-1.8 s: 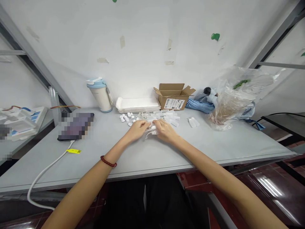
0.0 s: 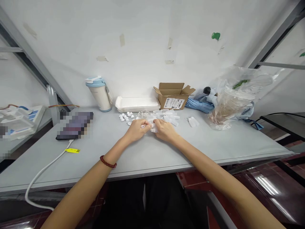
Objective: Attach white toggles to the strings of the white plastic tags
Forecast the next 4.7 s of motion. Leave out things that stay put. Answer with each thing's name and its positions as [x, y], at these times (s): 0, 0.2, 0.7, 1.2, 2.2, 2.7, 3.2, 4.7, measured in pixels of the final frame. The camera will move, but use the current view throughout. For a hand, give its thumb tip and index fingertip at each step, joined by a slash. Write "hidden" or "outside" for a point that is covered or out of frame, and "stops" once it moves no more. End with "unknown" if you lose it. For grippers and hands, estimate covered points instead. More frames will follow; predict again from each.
left hand: [152, 125]/[149, 129] [153, 127]/[150, 127] [152, 122]/[145, 131] [153, 125]/[150, 127] [154, 125]/[150, 126] [150, 124]/[146, 129] [124, 107]/[124, 110] [156, 130]/[155, 122]
right hand: [157, 130]/[154, 125] [157, 130]/[154, 126] [159, 129]/[154, 126] [158, 130]/[154, 125] [158, 129]/[155, 124] [157, 125]/[154, 124] [161, 125]/[157, 119] [157, 121]/[153, 121]

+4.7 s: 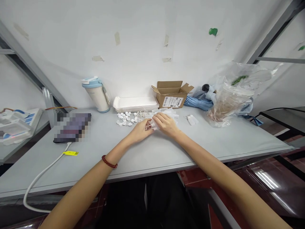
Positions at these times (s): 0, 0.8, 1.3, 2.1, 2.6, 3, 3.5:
bunch of white plastic tags: [154, 123] [156, 121] [165, 116] [171, 108] [172, 108] [175, 106] [175, 108]
left hand: [155, 130]/[154, 121] [153, 121]/[146, 128] [142, 111]/[140, 121] unknown
right hand: [156, 121]/[152, 120] [158, 123]/[153, 118] [160, 121]/[160, 115] [165, 112]/[170, 112] [167, 111]/[172, 111] [170, 109]/[174, 108] [170, 111]/[173, 109]

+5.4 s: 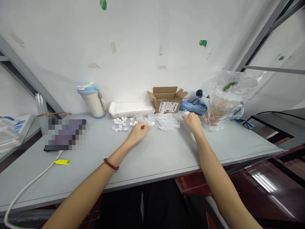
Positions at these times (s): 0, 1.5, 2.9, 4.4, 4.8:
bunch of white plastic tags: hidden [159, 118] [153, 127] [151, 129] [147, 132]
left hand: [150, 126]/[147, 131] [145, 128]/[148, 124] [147, 124]/[146, 127] [147, 125]/[144, 128] [144, 129]/[142, 133]

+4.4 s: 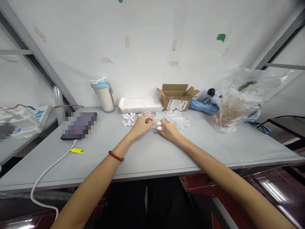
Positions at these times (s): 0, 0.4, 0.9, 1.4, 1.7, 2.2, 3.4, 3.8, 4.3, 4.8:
handful of white toggles: hidden hidden hidden hidden hidden hidden hidden [149, 118] [152, 125] [152, 125]
left hand: [156, 121]/[153, 124] [153, 126]/[150, 129] [150, 121]/[148, 124] [157, 126]/[156, 128] [157, 125]/[156, 127] [159, 122]/[156, 129] [161, 122]/[157, 130] [149, 116]/[151, 119] [159, 126]/[156, 127] [159, 124]/[153, 131]
right hand: [160, 129]/[160, 125] [157, 130]/[158, 127] [158, 129]/[158, 126] [157, 128]/[159, 127] [160, 127]/[161, 125] [164, 123]/[162, 125] [164, 123]/[162, 124] [163, 123]/[164, 121] [160, 129]/[160, 126] [159, 131]/[160, 127]

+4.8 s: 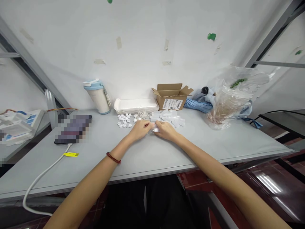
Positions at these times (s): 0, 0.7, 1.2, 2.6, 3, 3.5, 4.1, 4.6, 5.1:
bunch of white plastic tags: [155, 128] [155, 127] [160, 122] [158, 126] [157, 126] [156, 126] [155, 124] [156, 125] [159, 120]
handful of white toggles: [148, 125] [147, 125] [139, 120] hidden hidden hidden [147, 125] [140, 122] [133, 119]
left hand: [154, 123]/[149, 131] [155, 125]/[151, 127] [143, 114]/[142, 119] [156, 125]/[152, 132] [156, 123]/[150, 131] [154, 124]/[150, 132] [155, 127]/[151, 128] [156, 127]/[151, 134] [137, 112]/[139, 118]
right hand: [155, 131]/[156, 127] [156, 129]/[157, 126] [160, 124]/[161, 121] [159, 128]/[159, 124] [157, 127]/[158, 123] [157, 127]/[157, 124] [157, 126]/[158, 123] [157, 127]/[157, 124] [161, 123]/[161, 120]

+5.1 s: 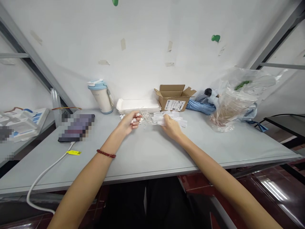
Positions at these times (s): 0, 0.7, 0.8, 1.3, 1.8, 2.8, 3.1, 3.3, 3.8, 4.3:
bunch of white plastic tags: [161, 121] [159, 122] [159, 122] [156, 124] [161, 120] [165, 116] [165, 117] [164, 119] [172, 114] [174, 114]
bundle of short strings: hidden hidden hidden [153, 128] [154, 121] [147, 115] [154, 122] [150, 119] [112, 99] [143, 119]
left hand: [139, 112]/[141, 119] [133, 116]/[131, 116] [133, 116]/[131, 116] [156, 130]/[155, 129] [157, 120]/[150, 128] [147, 112]/[144, 121] [157, 119]/[151, 128] [155, 116]/[150, 125] [120, 102]/[126, 109] [144, 120]/[144, 123]
right hand: [162, 124]/[163, 121] [158, 125]/[160, 122] [158, 125]/[160, 123] [159, 124]/[157, 123] [167, 120]/[161, 117] [163, 117]/[162, 116] [160, 119]/[158, 123] [159, 119]/[157, 122] [167, 111]/[166, 112] [169, 111]/[170, 114]

